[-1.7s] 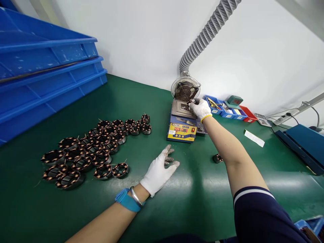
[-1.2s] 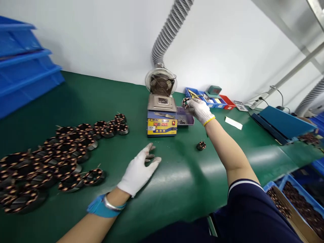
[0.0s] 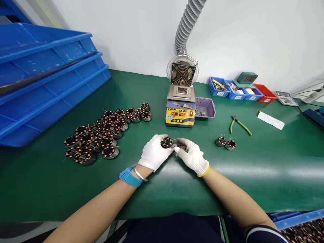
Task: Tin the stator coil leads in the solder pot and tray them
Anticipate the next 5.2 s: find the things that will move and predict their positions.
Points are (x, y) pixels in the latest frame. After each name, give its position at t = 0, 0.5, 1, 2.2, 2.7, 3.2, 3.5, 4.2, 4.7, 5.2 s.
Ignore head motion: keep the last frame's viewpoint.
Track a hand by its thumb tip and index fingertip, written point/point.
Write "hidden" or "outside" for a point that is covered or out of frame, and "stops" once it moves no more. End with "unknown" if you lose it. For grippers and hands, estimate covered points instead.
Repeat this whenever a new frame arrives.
copper-wound stator coil: (167, 142) (174, 147) (178, 144) hidden (185, 81) (185, 78) (167, 104) (162, 132) (188, 84) (188, 87)
left hand: (173, 146)/(168, 138) (175, 151)/(176, 147) (160, 141)/(161, 148) (166, 139)/(166, 144) (168, 142)/(169, 143) (169, 140)/(169, 137) (165, 137)/(161, 126) (161, 139)/(160, 126) (169, 140)/(165, 129) (170, 141)/(166, 129)
right hand: (176, 148)/(176, 140) (175, 151)/(177, 139) (179, 145)/(182, 136) unknown

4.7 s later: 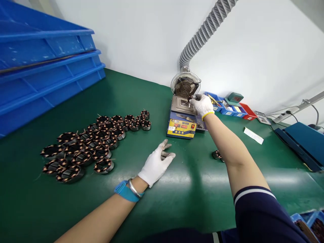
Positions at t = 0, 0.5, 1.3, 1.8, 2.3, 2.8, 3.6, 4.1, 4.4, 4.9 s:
copper-wound stator coil: (192, 100) (192, 102) (207, 110) (239, 159) (233, 162) stops
copper-wound stator coil: (146, 125) (146, 125) (146, 125) (146, 126) (159, 146) (166, 149) (173, 151) (174, 151) (175, 151) (188, 128)
left hand: (173, 154)/(167, 140) (174, 154)/(169, 141) (167, 147)/(160, 136) (159, 135)/(153, 129) (166, 148)/(158, 138) (174, 153)/(167, 146) (166, 157)/(166, 159) (161, 146)/(158, 154) (175, 155)/(169, 161) (169, 148)/(170, 154)
right hand: (192, 100)/(192, 99) (191, 102)/(192, 101) (208, 109)/(207, 109) (240, 157)/(235, 155) (195, 162)/(193, 153) (177, 152)/(174, 147) (175, 155)/(176, 144) (175, 154)/(177, 144) (176, 154)/(178, 144) (189, 130)/(192, 121)

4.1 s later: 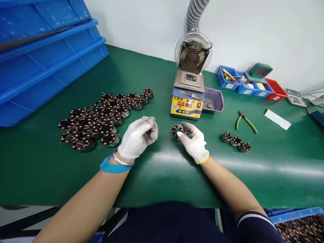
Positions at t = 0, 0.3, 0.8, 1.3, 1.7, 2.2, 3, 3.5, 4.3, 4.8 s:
copper-wound stator coil: (177, 131) (177, 130) (193, 105) (201, 66) (200, 67) (173, 108) (193, 86) (200, 75) (200, 76) (229, 116)
copper-wound stator coil: (137, 103) (137, 103) (137, 103) (137, 103) (137, 103) (137, 103) (137, 103) (136, 104) (153, 114) (154, 120)
left hand: (159, 122)/(157, 131) (174, 134)/(169, 139) (169, 126)/(172, 133) (177, 130)/(175, 133) (176, 131)/(176, 133) (173, 129)/(167, 116) (162, 118)/(149, 104) (153, 113)/(138, 100) (159, 116)/(152, 113) (165, 121)/(156, 119)
right hand: (178, 133)/(180, 124) (178, 133)/(181, 123) (193, 108)/(197, 98) (199, 74)/(201, 62) (198, 74)/(200, 62) (174, 109)/(182, 95) (193, 91)/(195, 85) (200, 74)/(204, 74) (199, 75)/(203, 75) unknown

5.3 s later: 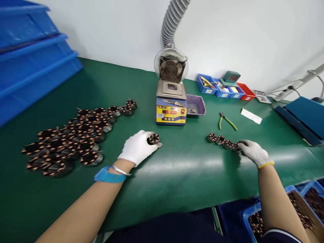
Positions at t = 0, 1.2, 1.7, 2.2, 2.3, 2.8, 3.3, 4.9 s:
copper-wound stator coil: (153, 139) (162, 145) (164, 142) (166, 139) (166, 139) (166, 140) (178, 98) (147, 130)
left hand: (160, 143)/(154, 136) (165, 147)/(164, 135) (161, 145)/(162, 134) (143, 136)/(145, 143) (148, 135)/(150, 141) (160, 144)/(157, 151) (161, 138)/(159, 144) (150, 136)/(145, 123)
right hand: (239, 141)/(240, 139) (171, 139)/(169, 140) (166, 146)/(168, 133) (166, 143)/(169, 132) (166, 143)/(169, 132) (165, 143)/(168, 133) (176, 100)/(179, 93) (144, 132)/(146, 127)

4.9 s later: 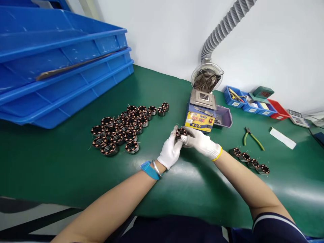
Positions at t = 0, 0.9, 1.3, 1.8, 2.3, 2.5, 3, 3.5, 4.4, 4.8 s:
copper-wound stator coil: (181, 133) (212, 84) (215, 87) (219, 91) (213, 96) (213, 96) (214, 95) (233, 122) (271, 174) (271, 174)
copper-wound stator coil: (165, 107) (165, 107) (165, 107) (165, 107) (165, 107) (165, 107) (165, 107) (165, 107) (173, 133) (190, 151)
left hand: (181, 139)/(177, 126) (189, 143)/(186, 132) (189, 144)/(188, 134) (189, 143)/(188, 135) (189, 144)/(189, 136) (190, 144)/(189, 136) (190, 144)/(188, 136) (184, 134)/(177, 124) (179, 138)/(180, 130) (196, 156)/(194, 138)
right hand: (181, 135)/(179, 130) (213, 85)/(209, 84) unknown

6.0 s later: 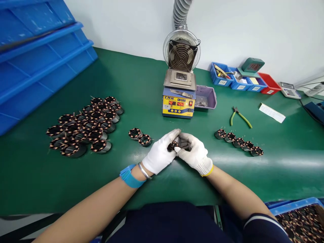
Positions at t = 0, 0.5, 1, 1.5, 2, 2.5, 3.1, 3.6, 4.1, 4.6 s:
copper-wound stator coil: (174, 144) (180, 141) (180, 142) (180, 141) (180, 141) (190, 100) (185, 63) (184, 65) (162, 117) (163, 130)
left hand: (174, 148)/(179, 131) (172, 149)/(172, 153) (166, 141)/(164, 146) (171, 149)/(169, 155) (168, 142)/(167, 144) (173, 149)/(174, 148) (174, 141)/(175, 139) (173, 140)/(174, 137) (167, 133)/(160, 119) (163, 136)/(162, 121)
right hand: (176, 149)/(177, 135) (180, 144)/(181, 135) (180, 144)/(181, 136) (180, 143)/(182, 135) (179, 144)/(182, 134) (189, 104)/(191, 95) (183, 67)/(188, 62) (183, 69)/(187, 62) unknown

